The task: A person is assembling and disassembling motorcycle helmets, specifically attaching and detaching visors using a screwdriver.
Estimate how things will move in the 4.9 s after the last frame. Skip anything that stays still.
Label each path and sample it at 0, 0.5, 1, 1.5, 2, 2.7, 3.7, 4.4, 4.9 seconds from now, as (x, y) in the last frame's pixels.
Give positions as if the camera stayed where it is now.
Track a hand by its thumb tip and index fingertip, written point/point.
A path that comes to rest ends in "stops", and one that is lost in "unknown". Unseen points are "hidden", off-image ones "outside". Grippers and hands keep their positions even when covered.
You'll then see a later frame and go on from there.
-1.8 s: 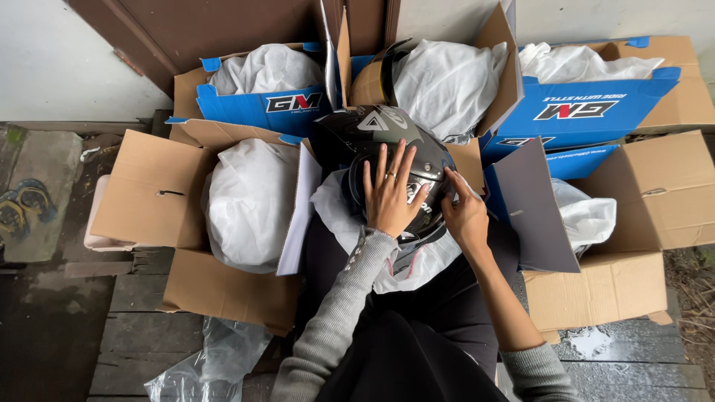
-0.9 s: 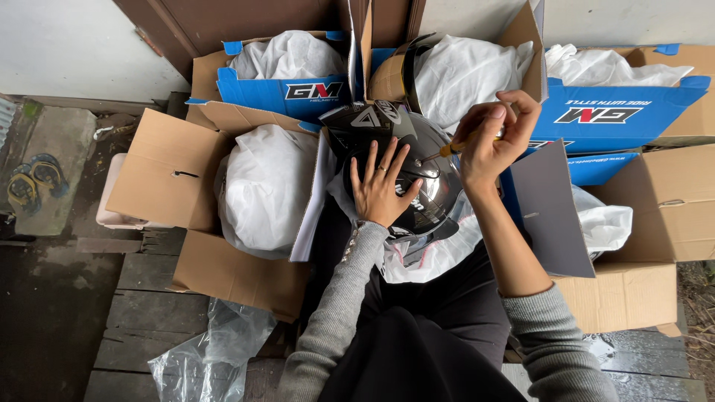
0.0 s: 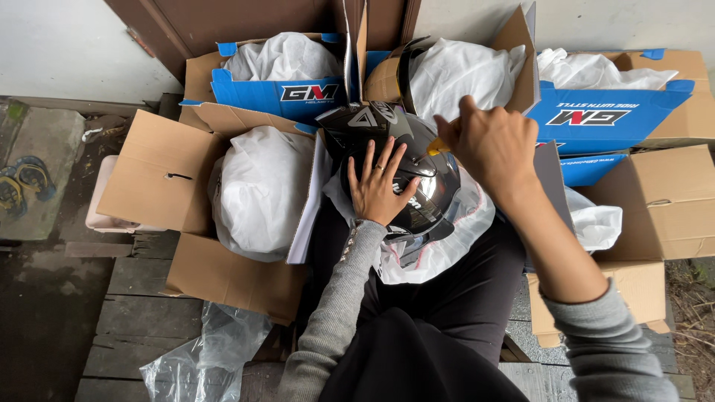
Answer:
right hand: (437, 123)/(473, 126) (434, 153)/(437, 148) (439, 151)/(438, 137) (435, 141)/(443, 130) (434, 148)/(439, 134) (425, 147)/(443, 129) (433, 151)/(431, 135) (435, 155)/(447, 132) (430, 162)/(440, 128)

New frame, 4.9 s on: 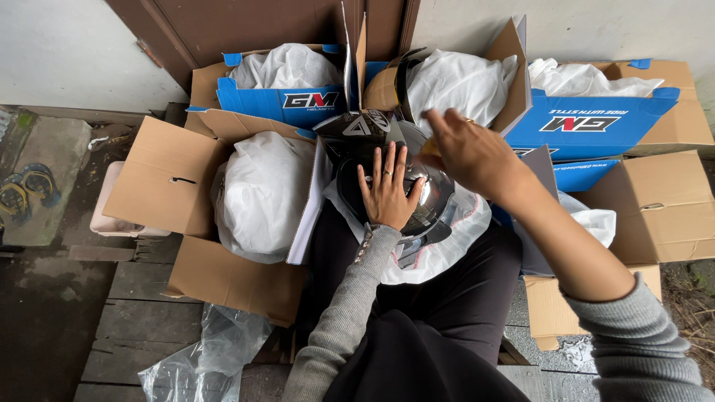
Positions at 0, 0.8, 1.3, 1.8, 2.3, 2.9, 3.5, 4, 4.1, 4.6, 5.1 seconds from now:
yellow-handled screwdriver: (426, 151) (423, 154) (420, 153) (421, 160) (422, 159) (423, 158) (422, 157) (423, 159) (424, 160) (422, 162) (417, 163)
left hand: (424, 177)/(405, 147) (424, 177)/(405, 147) (425, 177)/(405, 147) (424, 177)/(405, 147) (424, 179)/(404, 147) (427, 183)/(392, 145) (416, 175)/(391, 145) (421, 178)/(401, 155) (419, 180)/(403, 161) (407, 176)/(407, 166) (414, 174)/(409, 165)
right hand: (424, 164)/(433, 131) (422, 152)/(432, 131) (424, 150)/(428, 134) (428, 160)/(424, 147) (420, 165)/(424, 140) (429, 154)/(436, 139) (418, 164)/(431, 139) (419, 149)/(449, 130) (431, 149)/(445, 135) (431, 156)/(438, 139) (424, 161)/(419, 145)

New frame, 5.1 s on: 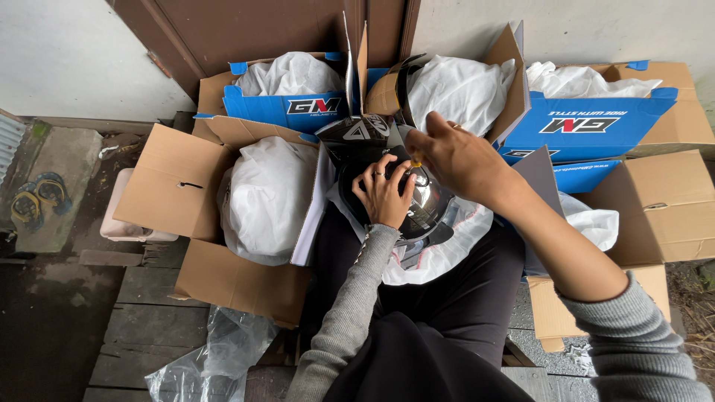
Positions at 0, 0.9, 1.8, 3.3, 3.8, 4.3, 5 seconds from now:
right hand: (423, 160)/(417, 144) (432, 167)/(426, 149) (436, 161)/(424, 142) (410, 193)/(419, 163) (408, 187)/(422, 163) (411, 188)/(426, 165) (416, 186)/(421, 168)

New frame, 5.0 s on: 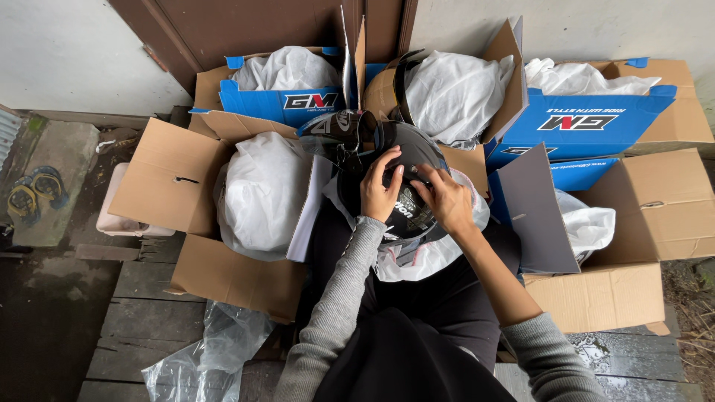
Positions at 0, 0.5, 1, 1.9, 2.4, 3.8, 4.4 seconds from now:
yellow-handled screwdriver: hidden hidden (479, 247) (421, 199) (383, 184) (467, 159) hidden
tinted visor with logo stickers: (335, 126) (335, 126) (335, 126) (331, 124) (329, 126) (416, 44) (400, 64)
black visor side plate: (416, 175) (438, 167) (461, 206) hidden hidden hidden hidden
left hand: (401, 164)/(401, 151) (405, 168)/(407, 150) (402, 170)/(406, 154) (383, 177)/(364, 163) (382, 181)/(366, 167) (373, 182)/(371, 166) (373, 181)/(371, 163)
right hand: (413, 183)/(418, 165) (444, 174)/(444, 162) (476, 200)/(475, 204) (390, 143)/(385, 137) (354, 142)/(355, 143) (457, 101)/(458, 88) (426, 112)/(424, 104)

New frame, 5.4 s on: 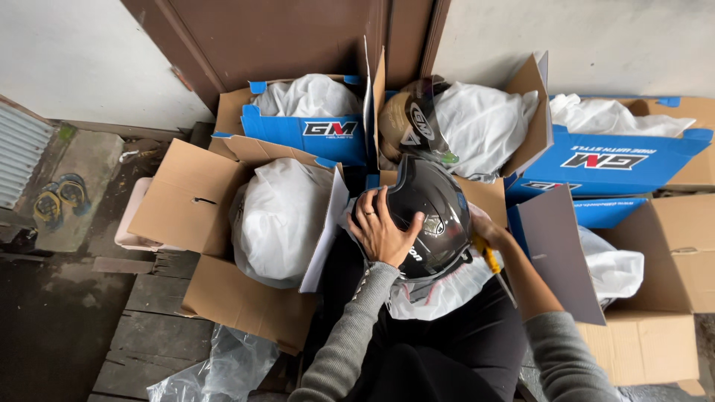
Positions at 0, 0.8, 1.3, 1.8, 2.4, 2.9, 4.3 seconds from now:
glossy black helmet: (420, 219) (432, 203) (425, 210) (417, 212) (415, 207) (424, 215) (426, 206)
yellow-handled screwdriver: (490, 259) (508, 277) (506, 311) (491, 263) (495, 282) (499, 309) (490, 306)
left hand: (418, 214)/(384, 187) (376, 194)/(374, 175) (363, 194)/(367, 181) (392, 223)/(365, 209) (355, 186)/(354, 183) (357, 175)/(357, 168) (440, 215)/(410, 165)
right hand: (464, 206)/(458, 215) (491, 196)/(488, 213) (480, 235)/(483, 221) (468, 198)/(464, 213) (476, 222)/(478, 201) (467, 236)/(475, 212) (458, 260)/(468, 259)

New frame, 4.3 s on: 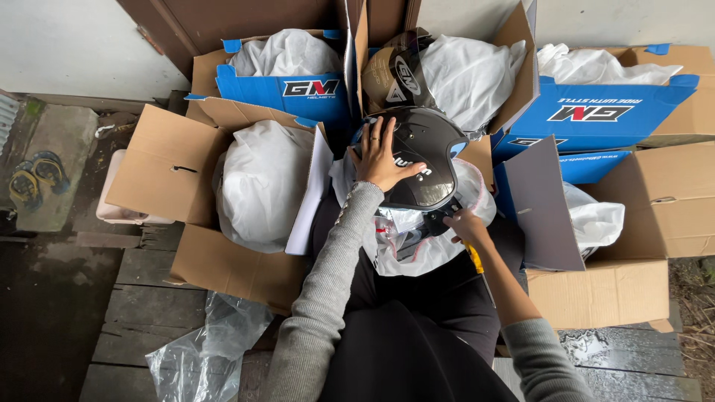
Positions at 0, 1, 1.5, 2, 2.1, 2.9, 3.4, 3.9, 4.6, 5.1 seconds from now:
glossy black helmet: (410, 159) (417, 170) (418, 172) (419, 173) (419, 172) (415, 166) (413, 170) stops
yellow-handled screwdriver: (476, 260) hidden hidden hidden hidden hidden (484, 265) (474, 196) (476, 183) (450, 145)
black visor side plate: (440, 218) (436, 148) (428, 153) (428, 157) (426, 156) (420, 149) (423, 154) (430, 160) stops
left hand: (424, 167)/(393, 116) (435, 187)/(397, 130) (430, 187)/(399, 130) (430, 188)/(418, 136) (432, 174)/(419, 136) (433, 167)/(410, 127) (435, 176)/(415, 134) (439, 181)/(420, 139) (438, 178)/(423, 140) (436, 180)/(427, 141)
right hand: (445, 217)/(455, 216) (453, 152)/(449, 146) (440, 165)/(433, 165) (439, 179)/(433, 173) (441, 178)/(433, 170) (426, 225)/(444, 213) (443, 232)/(453, 228) (434, 149)/(430, 147) (434, 129)/(445, 130) (511, 93)/(493, 99)

